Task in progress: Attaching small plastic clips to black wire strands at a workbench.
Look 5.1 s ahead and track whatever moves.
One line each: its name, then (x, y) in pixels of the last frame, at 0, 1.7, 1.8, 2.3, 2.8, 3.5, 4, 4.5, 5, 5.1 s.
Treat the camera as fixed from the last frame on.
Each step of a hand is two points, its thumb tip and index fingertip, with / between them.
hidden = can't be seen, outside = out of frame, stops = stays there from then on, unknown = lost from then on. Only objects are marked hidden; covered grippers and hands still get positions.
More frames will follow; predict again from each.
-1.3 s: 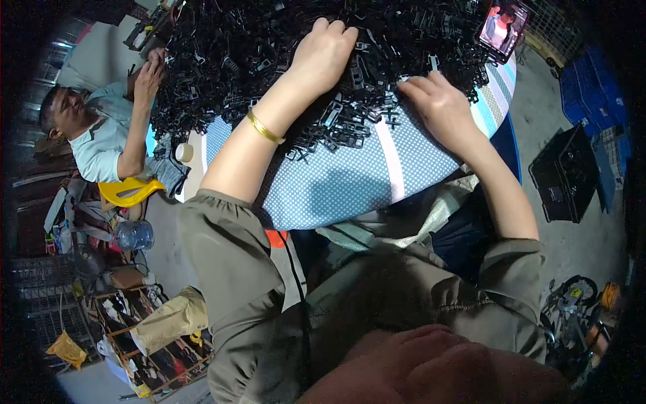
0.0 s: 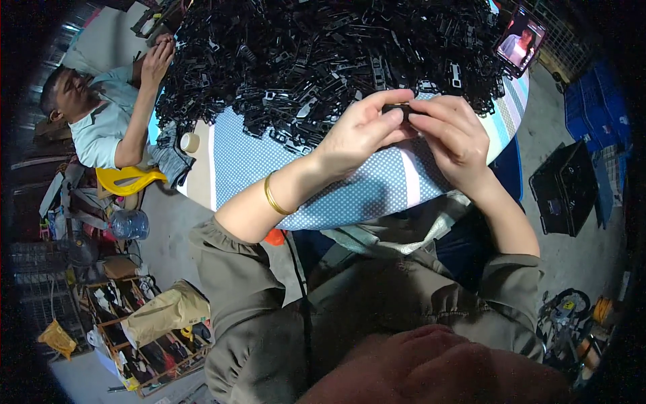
black plastic clip: hidden hidden hidden hidden hidden hidden (360, 64) (396, 104) (402, 108) (396, 106)
left hand: (400, 116)/(409, 97) (376, 95)/(394, 88) (381, 98)/(395, 89) (393, 110)/(397, 93) (404, 121)/(409, 88) (370, 89)/(390, 76) (364, 74)/(360, 59) (395, 121)/(401, 91) (387, 105)/(396, 96) (386, 109)/(398, 95)
right hand: (424, 131)/(418, 117) (426, 117)/(418, 91) (427, 121)/(419, 95) (426, 130)/(417, 105) (426, 133)/(418, 111) (421, 141)/(422, 129) (421, 106)/(424, 99) (430, 112)/(410, 92) (421, 116)/(420, 104) (423, 114)/(421, 105)

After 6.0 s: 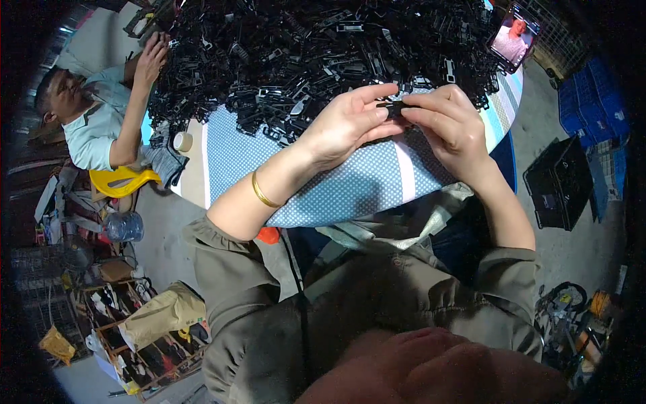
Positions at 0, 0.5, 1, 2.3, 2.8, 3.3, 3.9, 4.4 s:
black plastic clip: (395, 109) (412, 127) (423, 156) (387, 105) (397, 111) (417, 154) hidden hidden
left hand: (386, 107)/(395, 91) (405, 131)/(414, 119) (411, 151)/(423, 142) (381, 105)/(384, 86) (393, 113)/(395, 86) (400, 118)/(408, 95) (386, 68)/(385, 56) (339, 48)/(339, 26)
right hand: (419, 124)/(410, 111) (403, 89)/(391, 77) (312, 47)/(298, 40) (406, 109)/(402, 93) (415, 128)/(406, 109) (438, 161)/(432, 143) (396, 123)/(393, 107) (406, 141)/(401, 127)

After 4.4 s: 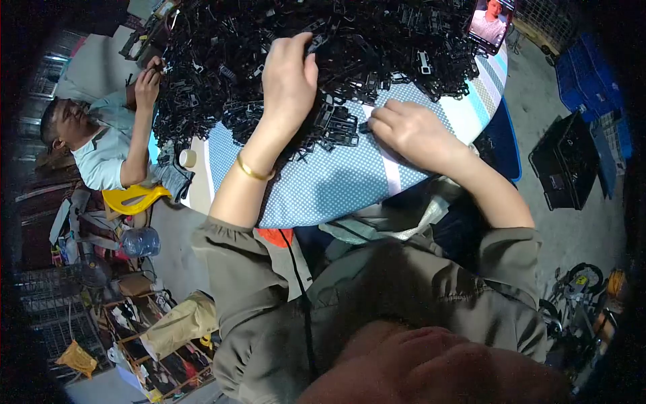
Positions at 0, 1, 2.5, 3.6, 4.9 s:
black plastic clip: (314, 43) (360, 105) (387, 133) (366, 97) (369, 101)
left hand: (313, 58)/(310, 38) (362, 117)/(356, 77) (386, 135)/(391, 123) (351, 100)/(362, 87) (362, 109)/(366, 79)
right hand: (388, 137)/(381, 124) (390, 114)/(383, 101) (306, 49)/(304, 39) (374, 94)/(379, 84) (388, 108)/(384, 95)

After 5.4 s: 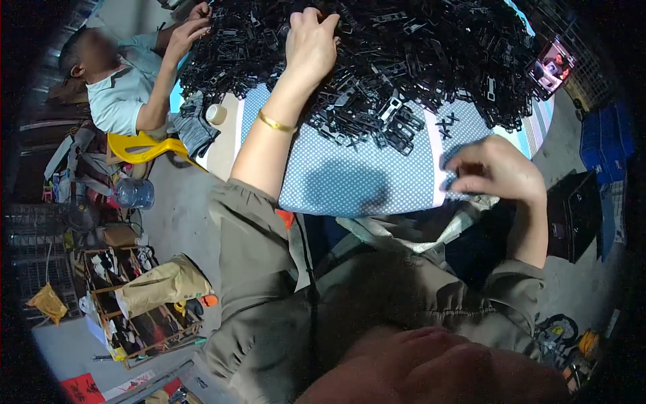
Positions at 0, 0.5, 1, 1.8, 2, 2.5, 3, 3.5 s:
black plastic clip: hidden (354, 21) (429, 92) (425, 110) (431, 106) (460, 170) (440, 123) (433, 106)
left hand: (338, 32)/(340, 18) (366, 27)/(357, 14) (413, 79)/(419, 77) (432, 117)/(436, 96) (436, 114)/(440, 92) (447, 170)/(456, 162) (431, 116)/(439, 110) (420, 100)/(429, 90)
right hand: (457, 182)/(456, 168) (421, 139)/(422, 125) (454, 110)/(448, 103) (442, 115)/(444, 108) (448, 109)/(458, 100) (347, 39)/(331, 28) (400, 36)/(390, 20) (455, 108)/(447, 96)

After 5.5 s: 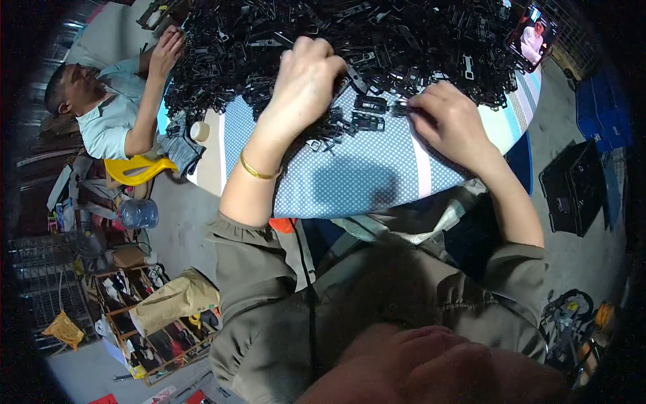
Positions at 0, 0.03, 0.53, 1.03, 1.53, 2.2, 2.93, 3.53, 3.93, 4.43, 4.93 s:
black plastic clip: hidden hidden hidden (368, 50) (409, 100) (407, 100) (351, 39) (369, 58) (395, 90) (391, 86) (397, 88)
black slotted plastic frame: (403, 109) (406, 109) (426, 115) (435, 100) (424, 101) hidden hidden hidden hidden hidden hidden
left hand: (330, 75)/(342, 67) (325, 67)/(336, 61) (358, 87)/(366, 81) (361, 61)/(368, 46) (409, 112)/(417, 92) (403, 111)/(412, 88) (325, 36)/(334, 27) (347, 52)/(357, 44) (390, 91)/(399, 87) (373, 77)/(385, 75) (380, 82)/(390, 72)
right hand: (421, 118)/(418, 105) (426, 116)/(424, 105) (438, 126)/(421, 92) (436, 106)/(431, 79) (427, 115)/(423, 81) (429, 116)/(424, 90) (412, 96)/(406, 71) (422, 81)/(420, 83) (413, 96)/(411, 74) (424, 75)/(424, 50) (415, 104)/(407, 78)

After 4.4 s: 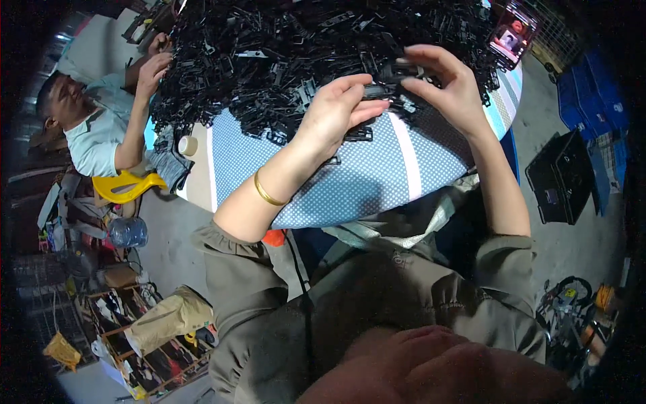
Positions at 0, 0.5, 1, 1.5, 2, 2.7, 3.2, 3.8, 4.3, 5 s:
black plastic clip: (378, 92) (384, 94) (385, 97) (437, 178) hidden hidden hidden hidden hidden hidden
black plastic clip: hidden hidden hidden hidden hidden (344, 52) (383, 95) (390, 101) (396, 101) (423, 148)
left hand: (359, 84)/(371, 82) (367, 89)/(375, 78) (384, 101)/(385, 74) (349, 68)/(346, 52) (344, 101)/(330, 91) (343, 56)/(345, 48) (377, 93)/(386, 83) (377, 96)/(390, 87) (390, 93)/(401, 82) (417, 151)/(426, 143)
right hand: (409, 79)/(408, 55) (402, 108)/(393, 83) (400, 109)/(392, 85) (455, 185)/(450, 162) (401, 119)/(401, 107) (411, 122)/(400, 101) (412, 111)/(415, 103) (411, 116)/(410, 104) (412, 121)/(400, 105) (282, 52)/(281, 33)

